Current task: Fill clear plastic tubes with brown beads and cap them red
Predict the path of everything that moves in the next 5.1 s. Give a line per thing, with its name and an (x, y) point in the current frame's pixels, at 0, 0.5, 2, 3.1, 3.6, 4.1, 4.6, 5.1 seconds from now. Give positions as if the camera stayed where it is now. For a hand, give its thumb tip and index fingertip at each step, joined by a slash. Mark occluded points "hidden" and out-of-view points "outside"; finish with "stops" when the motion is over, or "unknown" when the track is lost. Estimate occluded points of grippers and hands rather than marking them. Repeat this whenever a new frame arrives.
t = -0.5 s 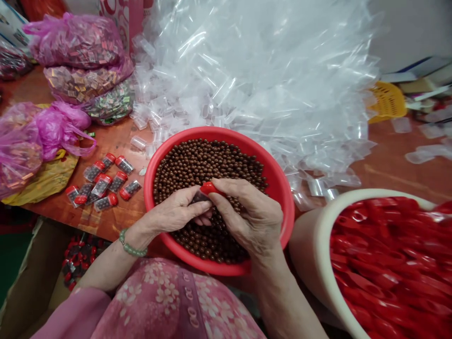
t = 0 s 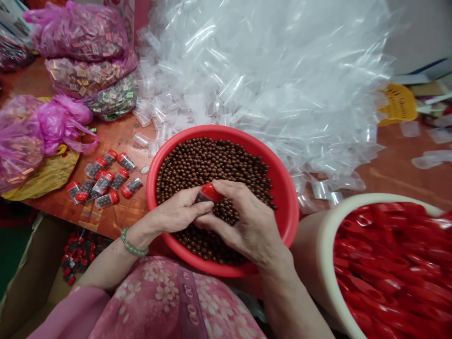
clear plastic tube: hidden hidden hidden (185, 161) (210, 186) (188, 180) (196, 180) (203, 181)
clear plastic tube: hidden hidden hidden (204, 180) (241, 193) (246, 193) (238, 190) (229, 187)
left hand: (220, 205)/(213, 211) (224, 203)/(213, 215) (86, 207)/(86, 200) (209, 194)/(208, 163) (215, 206)/(228, 178) (183, 183)/(187, 177) (195, 178)/(195, 183) (204, 190)/(212, 182)
right hand: (201, 211)/(208, 188) (195, 212)/(205, 182) (189, 210)/(187, 200) (223, 183)/(208, 176) (252, 190)/(231, 173) (244, 199)/(247, 191) (241, 194)/(235, 200) (222, 197)/(221, 189)

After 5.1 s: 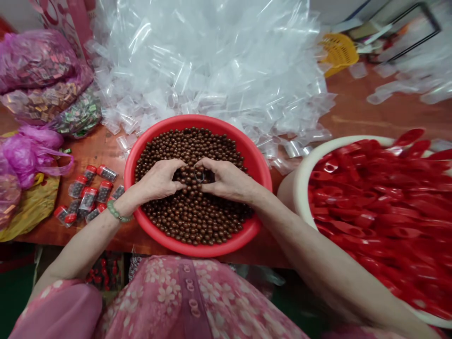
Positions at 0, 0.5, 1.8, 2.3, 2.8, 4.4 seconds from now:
clear plastic tube: (179, 175) (183, 176) (178, 188) (179, 191) (183, 192) (176, 193)
left hand: (181, 184)/(188, 174) (194, 191)/(195, 174) (179, 201)/(192, 183) (175, 213)/(194, 181) (189, 203)/(197, 185) (191, 197)/(189, 186)
right hand: (199, 185)/(196, 178) (198, 188)/(197, 180) (195, 192)/(198, 182) (333, 221)/(303, 213) (321, 217)/(312, 224) (331, 196)/(333, 178)

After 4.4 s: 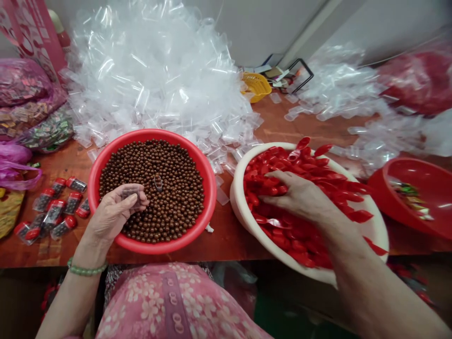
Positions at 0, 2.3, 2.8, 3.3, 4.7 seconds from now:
clear plastic tube: (130, 195) hidden hidden (125, 169) (128, 206)
handful of red caps: (271, 187) (156, 155) (169, 163) stops
right hand: (261, 193)/(262, 178) (179, 152)/(170, 142) (286, 237)/(300, 235) (279, 205)/(277, 204) (182, 195)/(179, 189)

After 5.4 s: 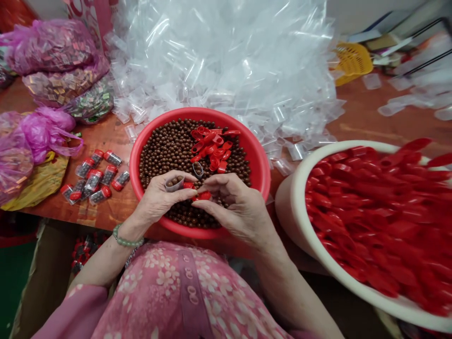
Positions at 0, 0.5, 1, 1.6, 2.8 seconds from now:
red cap: (198, 192) (189, 185) (200, 171) (182, 181) (177, 185)
left hand: (199, 192)/(195, 181) (194, 185)/(187, 182) (202, 191)/(196, 192) (204, 200)/(190, 205) (195, 204)/(185, 203)
right hand: (196, 203)/(202, 187) (187, 195)/(190, 184) (199, 179)/(204, 168) (186, 186)/(181, 180) (170, 207)/(165, 176)

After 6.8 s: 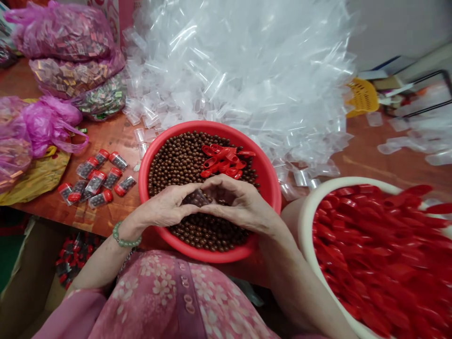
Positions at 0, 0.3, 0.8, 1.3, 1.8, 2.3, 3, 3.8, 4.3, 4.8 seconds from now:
clear plastic tube: (198, 198) (196, 195) (187, 180) (186, 183) (180, 184) (177, 180) (185, 191) (191, 200) (189, 198) (182, 193)
red cap: hidden hidden (234, 182) (242, 185) (208, 192) (199, 187) (211, 189) (195, 189) (192, 187) (186, 181)
left hand: (202, 209)/(212, 196) (198, 205)/(208, 188) (196, 187)/(192, 180) (199, 191)/(197, 185) (202, 187)/(190, 183) (195, 185)/(187, 170) (200, 200)/(206, 192) (213, 211)/(202, 216) (211, 209)/(197, 218) (203, 193)/(193, 208)
right hand: (200, 208)/(202, 195) (200, 204)/(213, 202) (231, 193)/(236, 192) (232, 195)/(240, 178) (218, 206)/(214, 192) (206, 202)/(200, 188) (213, 191)/(212, 187) (199, 190)/(201, 187) (184, 223)/(193, 188) (176, 205)/(184, 181)

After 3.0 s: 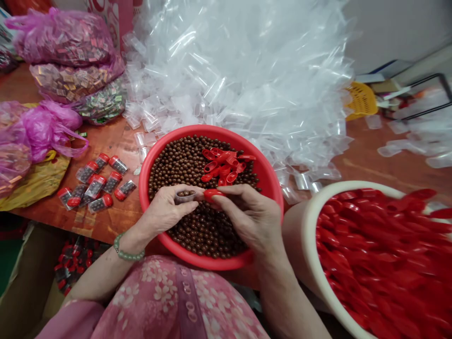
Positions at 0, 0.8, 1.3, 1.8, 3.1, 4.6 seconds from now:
clear plastic tube: (186, 197) (192, 206) (191, 204) (183, 199) (191, 199) (190, 196)
red cap: (213, 195) (196, 195) (194, 193) (187, 187) (197, 189) (195, 184)
left hand: (202, 205)/(207, 198) (215, 219)/(203, 223) (213, 216)/(199, 225) (205, 200)/(194, 214) (218, 207)/(200, 216) (216, 204)/(202, 218)
right hand: (215, 197)/(214, 192) (201, 196)/(202, 192) (186, 230)/(194, 194) (177, 211)/(185, 187) (190, 216)/(193, 187) (182, 210)/(194, 174)

